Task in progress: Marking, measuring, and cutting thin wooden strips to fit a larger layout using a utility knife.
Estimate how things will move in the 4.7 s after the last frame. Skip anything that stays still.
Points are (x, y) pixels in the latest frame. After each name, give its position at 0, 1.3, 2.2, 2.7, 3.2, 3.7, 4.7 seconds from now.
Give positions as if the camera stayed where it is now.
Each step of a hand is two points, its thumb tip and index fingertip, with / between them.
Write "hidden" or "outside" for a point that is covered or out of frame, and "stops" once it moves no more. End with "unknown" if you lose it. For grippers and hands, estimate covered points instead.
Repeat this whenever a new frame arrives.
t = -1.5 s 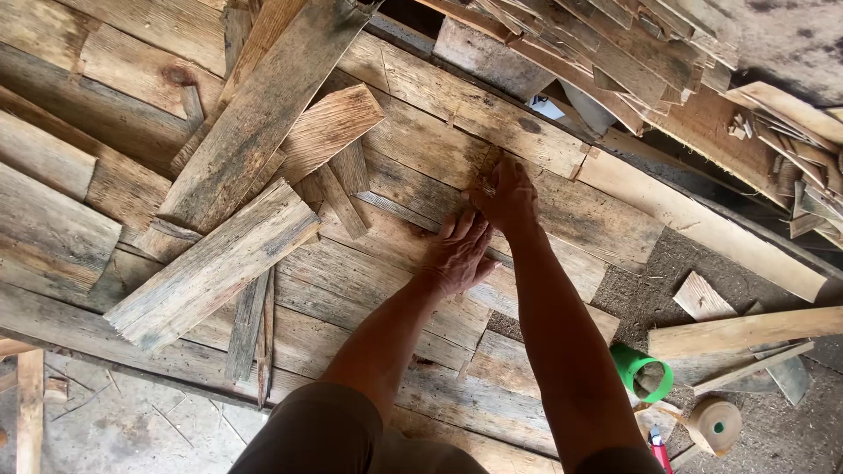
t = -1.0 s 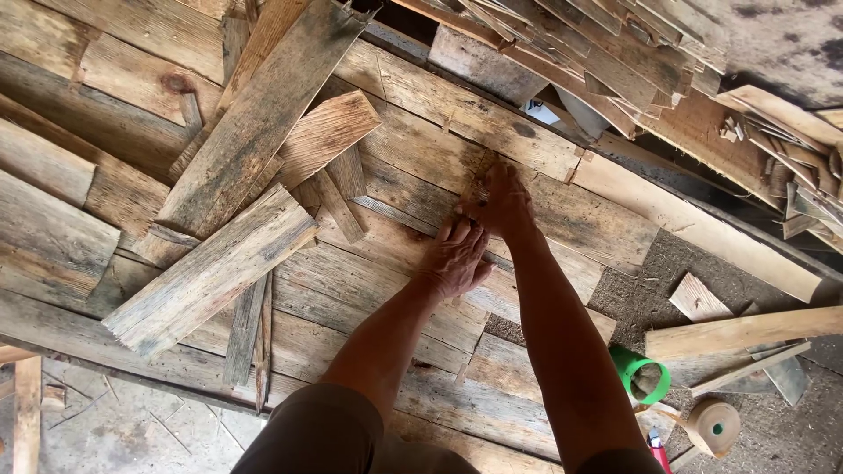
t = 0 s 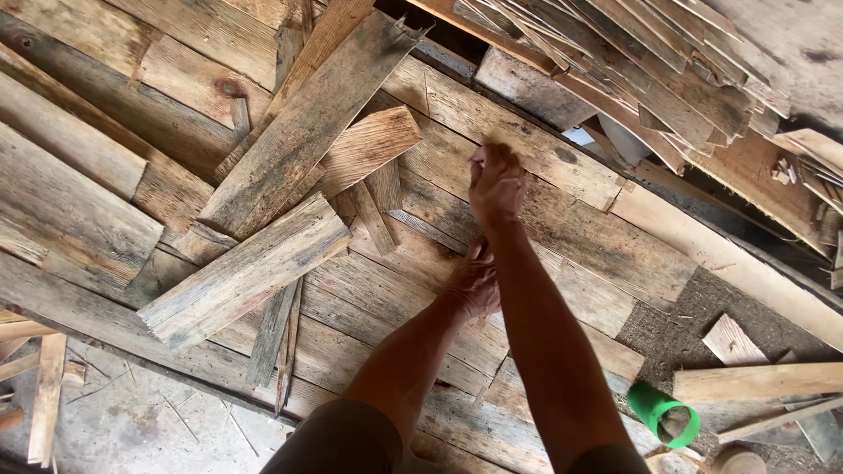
short strip of brown paper tape: (477, 155) outside (586, 447) (606, 472) (623, 450) (638, 425) (633, 416)
left hand: (498, 283)/(494, 265) (518, 339)/(517, 288) (509, 472)/(507, 434) outside/(598, 463) (617, 446)/(616, 434) (634, 427)/(639, 405) (625, 398)/(593, 380)
right hand: (474, 158)/(477, 160) outside (588, 450)/(590, 439) (618, 469)/(616, 464) (632, 457)/(634, 451) (646, 428)/(661, 426) (650, 436)/(667, 441)

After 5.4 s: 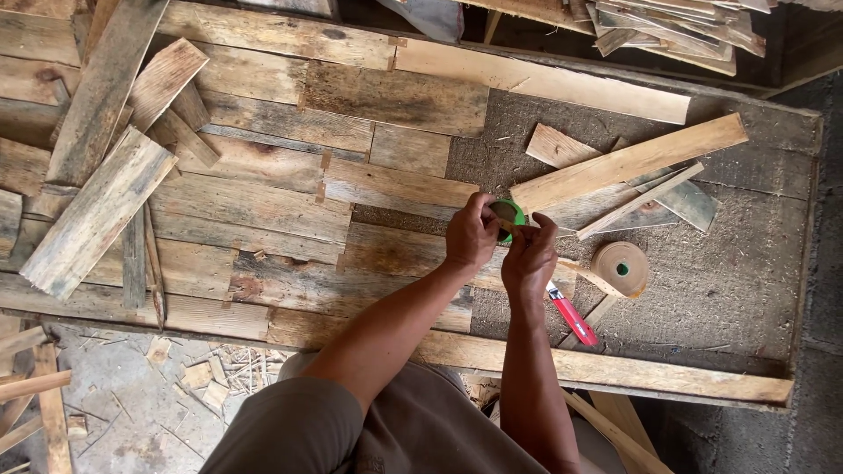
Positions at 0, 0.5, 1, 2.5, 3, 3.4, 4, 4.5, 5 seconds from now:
short strip of brown paper tape: (507, 226) (502, 217) (491, 213) (377, 164) (374, 167) (375, 162) stops
left hand: (499, 219)/(493, 199) (495, 213)/(490, 199) (486, 209)/(474, 197) (388, 213)/(370, 176) (391, 214)/(374, 185) (395, 209)/(376, 192) (396, 212)/(376, 192) (394, 216)/(374, 193) (392, 221)/(372, 193)
right hand: (520, 228)/(536, 216) (521, 256)/(510, 209) (518, 255)/(514, 215) (381, 154)/(386, 156) (380, 151)/(386, 150) (377, 149)/(383, 150) (383, 150)/(387, 150) (381, 148)/(399, 146) (375, 156)/(396, 150)

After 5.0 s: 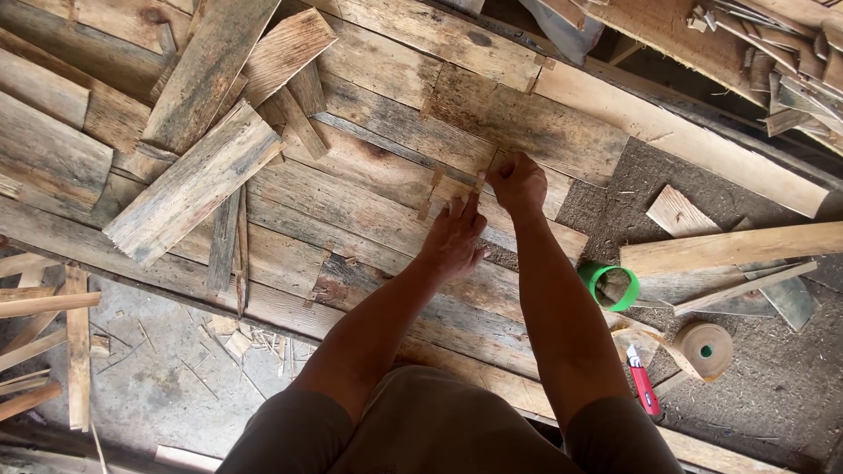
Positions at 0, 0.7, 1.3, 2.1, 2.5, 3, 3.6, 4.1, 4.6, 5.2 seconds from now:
short strip of brown paper tape: (485, 176) (497, 173) (499, 177) (541, 352) (539, 340) (537, 345) (567, 346) (590, 313) (603, 273) (604, 279)
left hand: (489, 251)/(473, 215) (485, 256)/(470, 206) (464, 296)/(454, 252) (393, 344)/(387, 344) (428, 363)/(420, 357) (487, 374)/(475, 361) (570, 347)/(566, 341) (595, 315)/(592, 310) (593, 279)/(612, 256) (608, 272)/(571, 245)
right hand: (481, 174)/(503, 171) (476, 180)/(502, 173) (494, 179)/(501, 169) (538, 355)/(537, 346) (540, 345)/(539, 334) (537, 352)/(542, 348) (569, 349)/(571, 341) (592, 317)/(594, 310) (611, 283)/(634, 280) (612, 283)/(635, 286)

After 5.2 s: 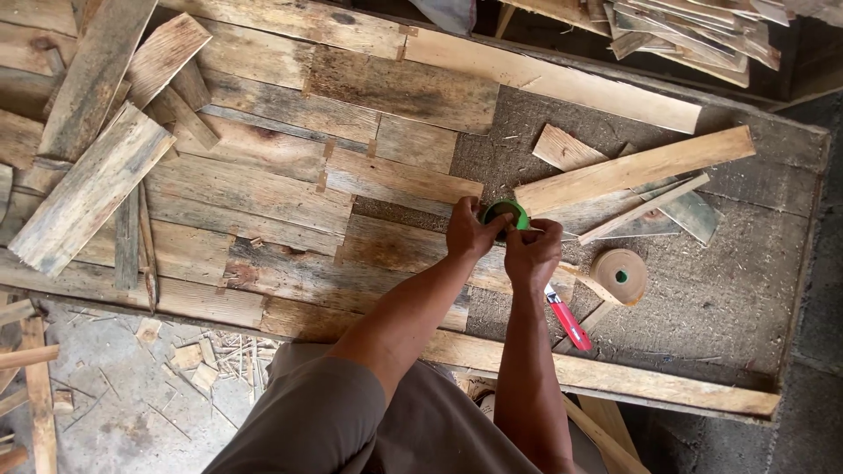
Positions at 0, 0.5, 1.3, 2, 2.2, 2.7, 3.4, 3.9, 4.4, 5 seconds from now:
short strip of brown paper tape: (508, 225) (511, 222) (507, 224) (506, 219) (501, 215) (445, 218) (386, 177) (409, 114) (397, 119) (397, 120)
left hand: (510, 218)/(476, 202) (508, 206)/(484, 190) (502, 219)/(500, 203) (499, 214)/(498, 197) (489, 212)/(484, 196) (440, 218)/(439, 218) (375, 194)/(370, 190) (375, 169)/(372, 138) (391, 165)/(390, 137) (397, 164)/(397, 133)
right hand: (512, 225)/(535, 224) (519, 229)/(542, 224) (522, 229)/(537, 219) (509, 263)/(512, 216) (519, 267)/(520, 218) (451, 219)/(454, 217) (394, 171)/(399, 172) (404, 115)/(407, 116) stops

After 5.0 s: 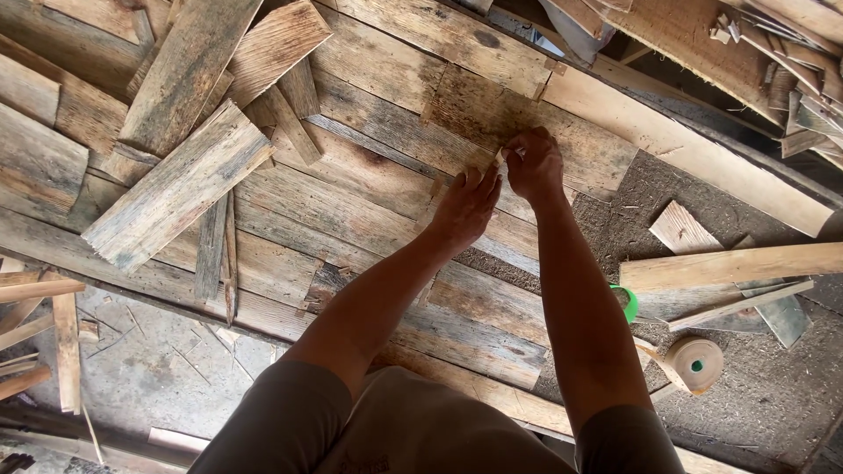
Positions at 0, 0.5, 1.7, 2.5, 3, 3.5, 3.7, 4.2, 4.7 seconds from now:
short strip of brown paper tape: (499, 158) (501, 160) (503, 150) (503, 158) (499, 158) (485, 245) (474, 328) (572, 370) hidden
left hand: (488, 206)/(496, 174) (488, 209)/(496, 172) (494, 217)/(493, 170) (466, 260)/(463, 218) (349, 336)/(347, 326) (310, 365)/(301, 356) (309, 355)/(304, 348) (310, 357)/(305, 354) (341, 371)/(336, 379)
right hand: (506, 152)/(509, 154) (505, 150)/(512, 151) (501, 145)/(521, 145) (486, 162)/(521, 146) (489, 159)/(519, 139) (475, 238)/(480, 235) (462, 312)/(464, 310) (565, 367)/(573, 362) (612, 387)/(614, 385)

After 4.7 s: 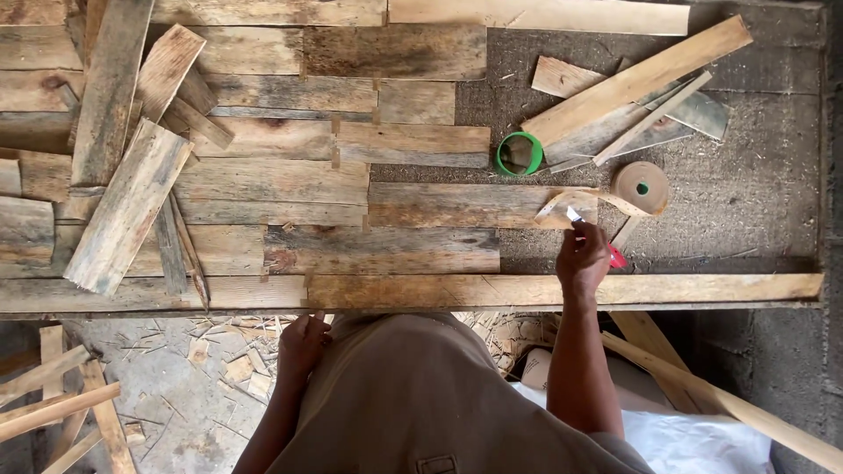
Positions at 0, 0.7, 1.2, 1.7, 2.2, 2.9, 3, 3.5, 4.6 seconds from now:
thin narrow wooden stick: (652, 118) (652, 118) (652, 118) (656, 103) (655, 88) (663, 99) (667, 107) stops
long pale wooden plank: (636, 82) (636, 82) (636, 82) (636, 82) (636, 82) (636, 82) (636, 82) (640, 72) (721, 50)
left hand: (323, 315)/(325, 329) (346, 334)/(338, 337) (327, 342)/(321, 355) (318, 353)/(327, 366) (323, 345)/(333, 366) (320, 347)/(329, 369) (318, 348)/(327, 369) (315, 359)/(326, 379) (344, 342)/(344, 356)
right hand: (575, 231)/(576, 229) (601, 233)/(611, 225) (595, 156)/(613, 142) (596, 122)/(649, 110) (608, 123)/(643, 116) (608, 118)/(635, 108) (581, 109)/(624, 95) (567, 111)/(617, 107) (669, 101)/(680, 84)

